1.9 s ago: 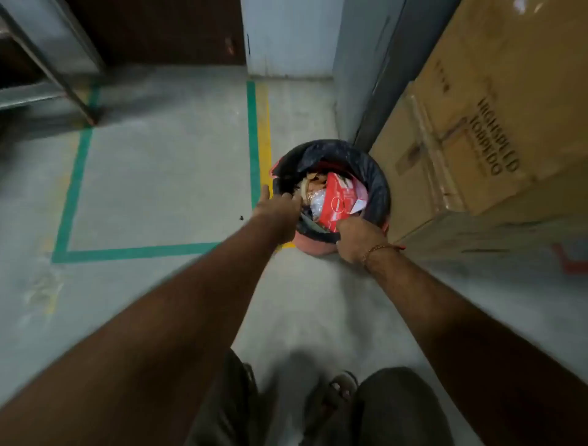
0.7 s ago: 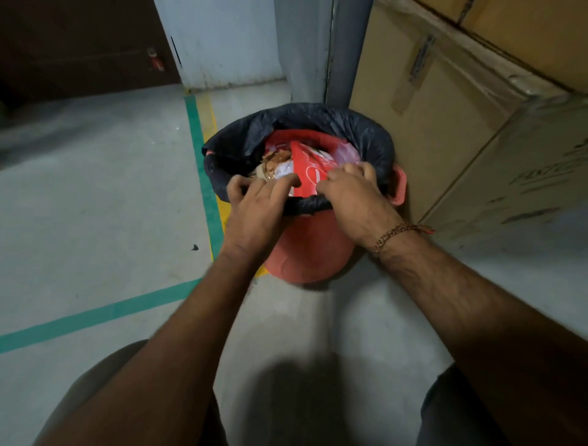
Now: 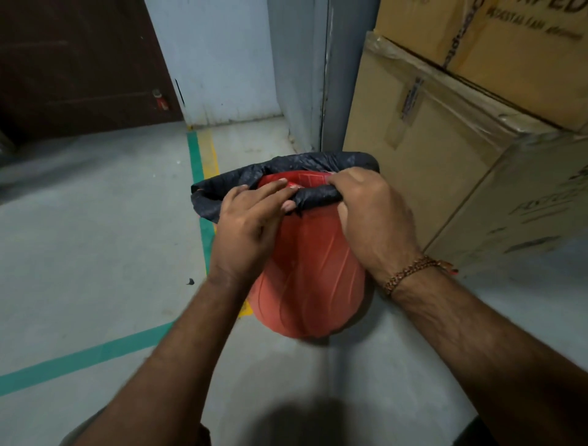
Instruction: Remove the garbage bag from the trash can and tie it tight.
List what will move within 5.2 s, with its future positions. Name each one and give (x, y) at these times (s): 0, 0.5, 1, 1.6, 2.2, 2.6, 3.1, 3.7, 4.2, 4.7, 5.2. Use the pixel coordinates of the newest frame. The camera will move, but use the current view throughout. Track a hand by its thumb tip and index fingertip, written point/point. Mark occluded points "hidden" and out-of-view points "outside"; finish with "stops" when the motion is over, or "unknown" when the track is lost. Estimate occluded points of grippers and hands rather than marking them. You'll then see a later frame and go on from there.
black garbage bag: (287, 184) (285, 183) (287, 182) (290, 175) (283, 178) (281, 174) (278, 175) (292, 167) (279, 160) (253, 169) (247, 179)
red plastic trash can: (303, 252) (303, 248) (299, 252) (297, 252) (296, 256) (294, 257) (287, 254) (287, 249) (276, 248) (264, 247) (251, 254)
left hand: (286, 201)/(290, 185) (234, 191)/(251, 223) (238, 193)/(242, 186) (228, 162)/(235, 148) (260, 214)/(253, 153) (284, 210)/(257, 174) (277, 198)/(226, 176) (280, 196)/(234, 144) (256, 199)/(251, 174) (203, 195)/(176, 166) (257, 224)/(258, 176)
right hand: (349, 200)/(337, 189) (339, 192)/(333, 182) (329, 191)/(322, 174) (308, 202)/(323, 165) (322, 185)/(314, 179) (322, 160)/(326, 156) (334, 192)/(329, 165) (356, 158)/(338, 155) (297, 202)/(317, 131) (320, 191)/(308, 169) (264, 200)/(262, 186)

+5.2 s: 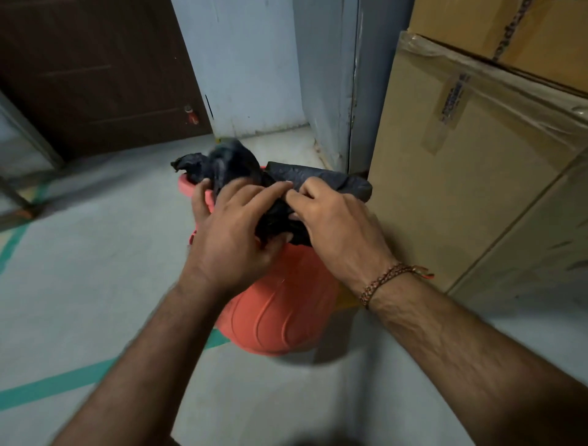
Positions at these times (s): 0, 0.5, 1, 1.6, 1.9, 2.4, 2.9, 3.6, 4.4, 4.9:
black garbage bag: (274, 189) (263, 198) (297, 197) (293, 193) (287, 188) (280, 193) (272, 196) (288, 191) (273, 196) (295, 191)
red plastic trash can: (277, 269) (267, 268) (299, 273) (297, 270) (291, 269) (284, 275) (282, 279) (286, 278) (273, 282) (309, 274)
left hand: (284, 237)/(286, 185) (266, 209)/(255, 200) (296, 211)/(288, 201) (302, 221)/(295, 197) (285, 200)/(279, 193) (252, 186)/(240, 221) (236, 194)/(210, 182) (328, 230)/(299, 200) (255, 195)/(228, 229) (307, 236)/(284, 187)
right hand: (292, 211)/(290, 196) (330, 213)/(331, 233) (351, 210)/(358, 206) (356, 182)/(363, 156) (372, 179)/(374, 154) (330, 217)/(329, 190) (330, 187)/(361, 169) (340, 197)/(345, 200) (341, 199)/(336, 198) (321, 181)/(326, 183)

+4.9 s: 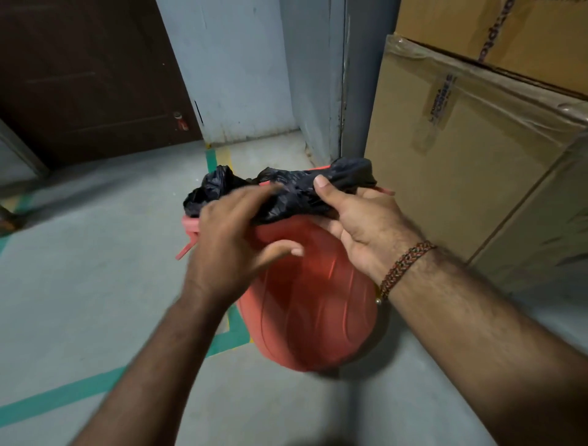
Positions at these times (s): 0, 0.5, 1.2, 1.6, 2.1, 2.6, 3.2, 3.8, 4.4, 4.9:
black garbage bag: (287, 193) (283, 188) (280, 186) (281, 180) (281, 187) (291, 193) (292, 190) (292, 201) (303, 231) (302, 247)
red plastic trash can: (303, 278) (303, 278) (301, 279) (298, 281) (297, 284) (306, 285) (293, 287) (287, 291) (302, 297) (304, 268)
left hand: (301, 238)/(275, 189) (276, 198)/(276, 186) (256, 179)/(260, 203) (240, 175)/(254, 206) (250, 179)/(254, 205) (291, 204)/(252, 245) (231, 192)/(224, 225) (217, 208)/(219, 212) (280, 260)/(220, 199) (290, 306)/(202, 241)
right hand: (313, 182)/(318, 185) (323, 193)/(327, 183) (341, 140)/(341, 134) (342, 179)/(334, 195) (344, 181)/(351, 176) (360, 164)/(357, 153) (388, 199)/(383, 196) (375, 168)/(356, 163) (383, 206)/(368, 198) (388, 206)/(377, 203)

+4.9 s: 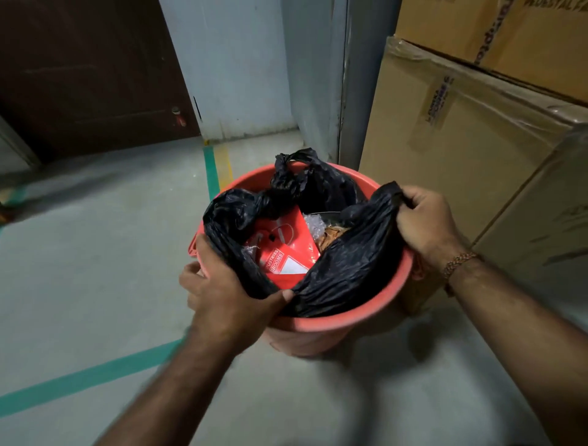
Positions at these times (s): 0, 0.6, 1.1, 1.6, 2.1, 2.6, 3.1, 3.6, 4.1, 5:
black garbage bag: (303, 239) (310, 252) (315, 256) (310, 267) (297, 263) (294, 275) (287, 279) (302, 282) (298, 285) (293, 287)
red plastic trash can: (305, 259) (290, 270) stops
left hand: (291, 295)/(205, 231) (251, 278)/(232, 225) (229, 238)/(238, 230) (224, 279)/(241, 270) (241, 208)/(248, 207) (275, 251)/(275, 264) (235, 205)/(241, 220) (306, 254)/(293, 245) (297, 259)/(279, 273) (255, 191)/(269, 224)
right hand: (386, 201)/(376, 198) (371, 181)/(346, 194) (399, 225)/(395, 229) (378, 230)/(372, 205) (349, 228)/(360, 240) (307, 289)/(323, 221) (328, 283)/(320, 262) (342, 225)/(335, 223) (322, 263)/(335, 261) (340, 276)/(337, 277)

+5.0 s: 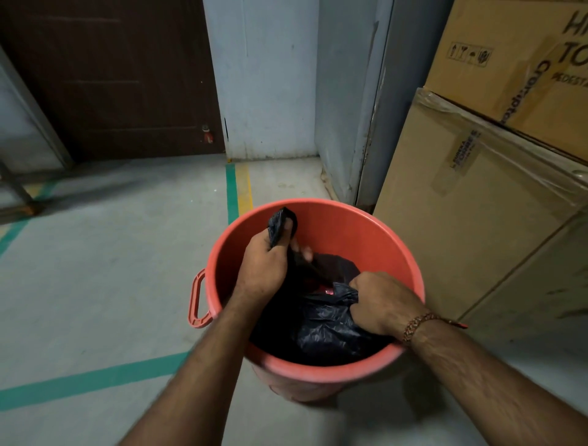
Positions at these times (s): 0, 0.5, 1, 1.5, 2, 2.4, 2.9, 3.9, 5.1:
left hand: (289, 216)/(297, 249) (327, 260)/(324, 282) (280, 223)/(289, 260) (285, 214)/(317, 255) (299, 253)/(311, 257) (306, 266)/(321, 257) (316, 261)/(321, 258) (305, 245)/(315, 258) (293, 252)/(303, 266)
right hand: (361, 307)/(357, 307) (352, 244)/(346, 248) (317, 285)/(332, 264) (332, 259)/(321, 257) (315, 255)/(305, 259) (306, 260)/(314, 253) (306, 273)/(302, 271) (315, 259)/(313, 258) (305, 267)/(308, 269)

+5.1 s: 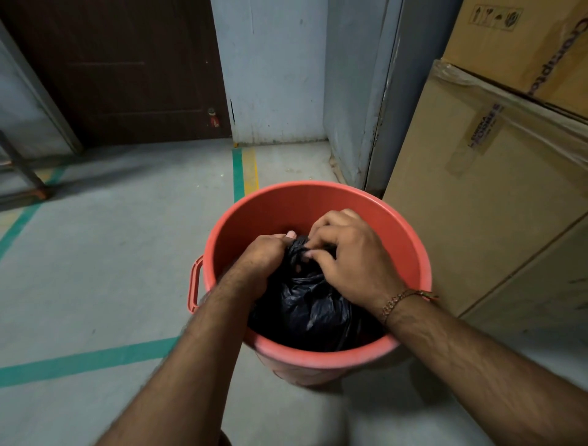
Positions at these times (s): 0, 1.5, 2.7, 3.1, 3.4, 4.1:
black garbage bag: (314, 299) (321, 292) (319, 294) (312, 294) (308, 294) (311, 271)
left hand: (297, 235)/(307, 250) (259, 219)/(272, 230) (247, 217)/(250, 220) (207, 198)/(202, 181) (195, 203)/(193, 191) (206, 211)/(210, 206)
right hand: (308, 250)/(312, 252) (374, 243)/(370, 231) (342, 229)/(339, 215) (306, 293)/(324, 258) (326, 281)/(326, 265) (342, 213)/(328, 209)

